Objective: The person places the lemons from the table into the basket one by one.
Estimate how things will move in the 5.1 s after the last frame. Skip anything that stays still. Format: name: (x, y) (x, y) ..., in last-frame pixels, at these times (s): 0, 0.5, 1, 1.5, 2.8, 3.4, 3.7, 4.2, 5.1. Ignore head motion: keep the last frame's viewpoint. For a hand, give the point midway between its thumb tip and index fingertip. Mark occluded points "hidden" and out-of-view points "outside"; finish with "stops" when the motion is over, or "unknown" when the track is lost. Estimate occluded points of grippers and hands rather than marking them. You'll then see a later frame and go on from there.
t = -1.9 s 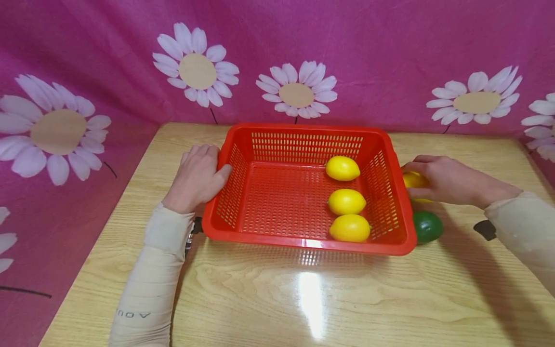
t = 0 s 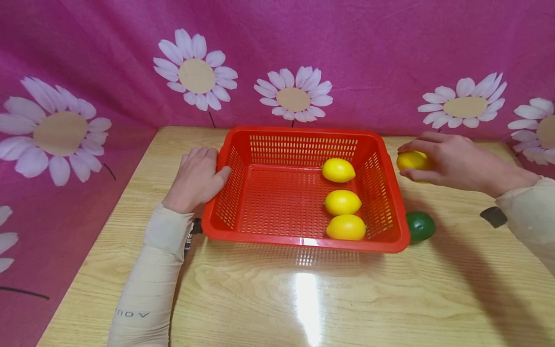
yellow lemon: (415, 162) (414, 161) (412, 160) (407, 160) (390, 159) (382, 160) (377, 162) (369, 167) (356, 180)
right hand: (401, 168) (401, 167) (399, 166) (395, 165) (380, 164) (372, 167) (367, 168) (358, 171) (346, 185)

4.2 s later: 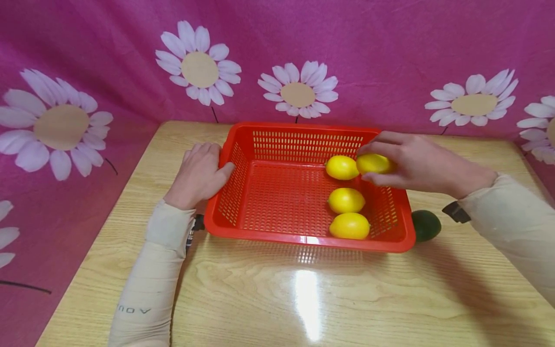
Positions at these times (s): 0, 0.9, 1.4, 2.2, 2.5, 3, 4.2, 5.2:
yellow lemon: (375, 165) (361, 178) (353, 185) (343, 195) (341, 199) (337, 203) (327, 208) (320, 217)
right hand: (364, 169) (351, 184) (343, 190) (333, 201) (331, 206) (329, 211) (322, 215) (325, 220)

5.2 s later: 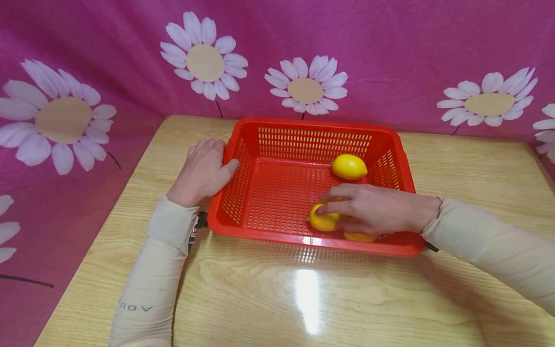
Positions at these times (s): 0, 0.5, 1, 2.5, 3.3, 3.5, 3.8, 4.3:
right hand: (331, 221) (334, 218) (342, 214) (376, 191) (401, 177) (404, 173) (411, 165) (419, 152)

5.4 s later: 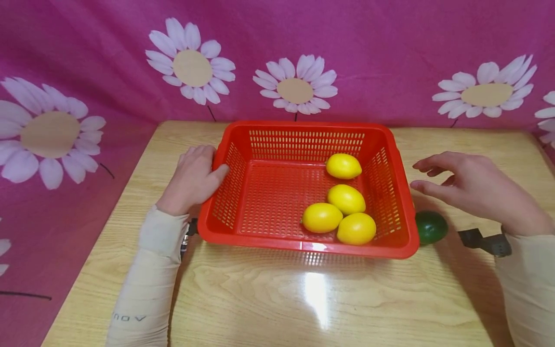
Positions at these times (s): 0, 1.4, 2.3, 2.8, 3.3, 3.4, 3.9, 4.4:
dark green lemon: (430, 227) (429, 226) (428, 225) (429, 224) (430, 220) (430, 218) (432, 214) (431, 207)
right hand: (412, 179) (412, 223) (409, 226) (410, 226) (411, 222) (413, 220) (415, 216) (416, 207)

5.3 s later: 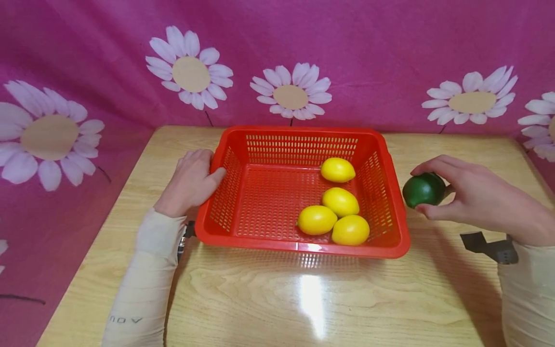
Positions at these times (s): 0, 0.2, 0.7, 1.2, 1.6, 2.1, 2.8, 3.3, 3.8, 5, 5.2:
dark green lemon: (423, 191) (421, 187) (416, 175) (394, 160) (376, 153) (357, 149) (334, 148) (319, 151) (312, 155) (309, 164) (308, 165)
right hand: (414, 194) (411, 191) (407, 182) (387, 168) (370, 161) (351, 155) (327, 153) (315, 157) (308, 159) (304, 167) (302, 169)

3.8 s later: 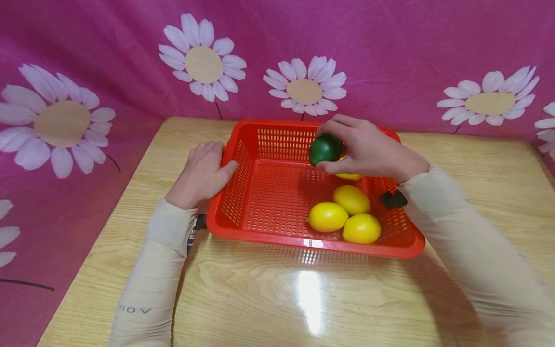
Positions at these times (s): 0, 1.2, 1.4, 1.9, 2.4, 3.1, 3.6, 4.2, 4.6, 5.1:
dark green lemon: (326, 151) (321, 160) (321, 162) (319, 167) (320, 170) (322, 175) (323, 177) (323, 181) stops
right hand: (321, 156) (316, 164) (314, 166) (313, 170) (313, 174) (315, 178) (315, 180) (317, 184) stops

